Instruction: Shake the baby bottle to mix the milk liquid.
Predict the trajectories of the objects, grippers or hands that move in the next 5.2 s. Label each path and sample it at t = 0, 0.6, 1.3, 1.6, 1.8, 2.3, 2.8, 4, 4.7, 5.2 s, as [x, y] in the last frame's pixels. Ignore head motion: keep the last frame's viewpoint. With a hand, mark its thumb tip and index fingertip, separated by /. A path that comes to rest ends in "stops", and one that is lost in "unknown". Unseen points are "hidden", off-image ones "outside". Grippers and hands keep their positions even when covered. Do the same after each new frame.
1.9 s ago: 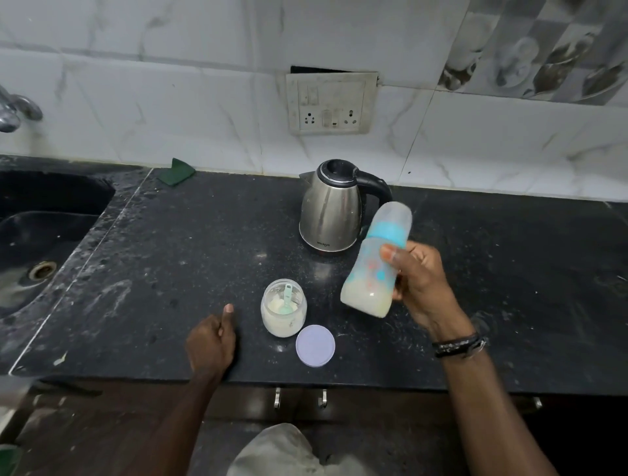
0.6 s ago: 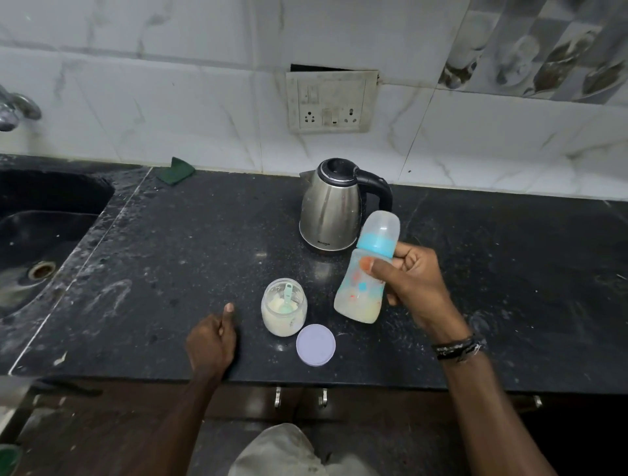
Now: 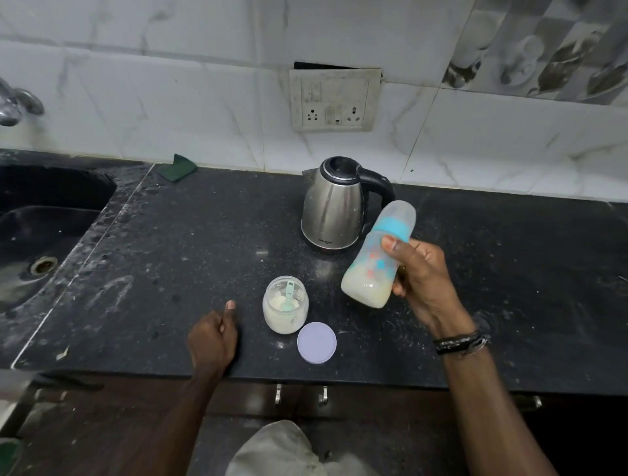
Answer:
baby bottle with blue collar: [379, 255] [375, 260] [368, 279] [370, 278] [372, 272] [375, 261] [373, 263] [366, 276] [368, 264] [377, 267]
right hand: [379, 242]/[370, 249] [374, 251]/[367, 252] [366, 270]/[357, 262] [366, 269]/[360, 264] [371, 262]/[365, 257] [377, 250]/[368, 253] [373, 255]/[366, 255] [357, 269]/[359, 263] [362, 266]/[365, 257] [366, 281]/[373, 257]

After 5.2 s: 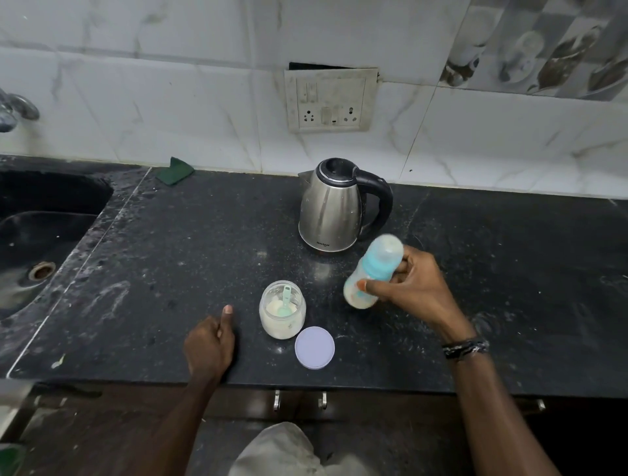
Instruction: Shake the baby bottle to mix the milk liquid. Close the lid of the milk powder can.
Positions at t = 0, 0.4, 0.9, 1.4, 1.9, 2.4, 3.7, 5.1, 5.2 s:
baby bottle with blue collar: [373, 272] [370, 284] [372, 271] [382, 254] [367, 274] [363, 278] [351, 255] stops
left hand: [227, 309]/[218, 344] [226, 308]/[218, 345] [228, 311]/[221, 345] [227, 309]/[220, 344] [226, 309]/[220, 343] [226, 310]/[219, 343] [227, 309]/[220, 343] [306, 329]/[269, 287] [306, 329]/[271, 291]
right hand: [362, 286]/[370, 262] [359, 289]/[365, 270] [365, 277]/[370, 254] [383, 250]/[382, 242] [366, 268]/[367, 262] [353, 282]/[367, 262] [340, 260]/[359, 246] [301, 375]/[312, 330] [308, 364]/[316, 327]

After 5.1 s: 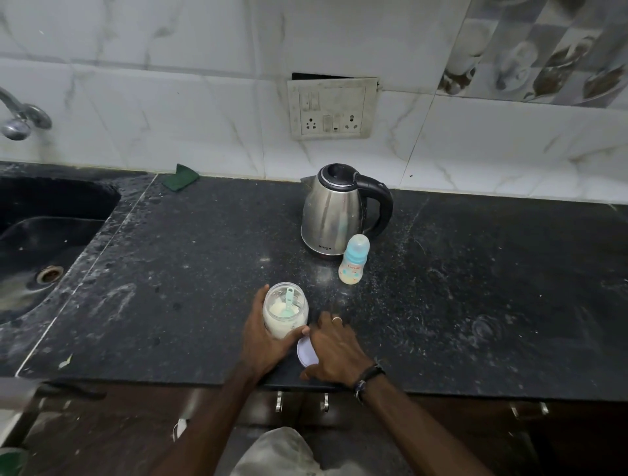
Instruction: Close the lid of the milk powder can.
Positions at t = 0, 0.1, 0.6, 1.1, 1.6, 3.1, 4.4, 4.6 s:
clear milk powder jar: [285, 311] [286, 313] [289, 323] [286, 326] [284, 328] [284, 327] [287, 324] [294, 312]
round lavender lid: [311, 350] [313, 347] [326, 283] [289, 304] [283, 310] [283, 312] [287, 309] [293, 297]
left hand: [308, 329]/[271, 288] [308, 329]/[274, 292] [313, 340]/[282, 299] [304, 343]/[276, 303] [309, 342]/[282, 304] [307, 346]/[275, 308] [309, 346]/[281, 303] [318, 330]/[288, 288]
right hand: [302, 375]/[314, 331] [309, 365]/[318, 328] [310, 292]/[335, 275] [285, 327]/[290, 292] [289, 339]/[262, 302] [277, 329]/[287, 292] [278, 310]/[303, 300] [318, 303]/[324, 318]

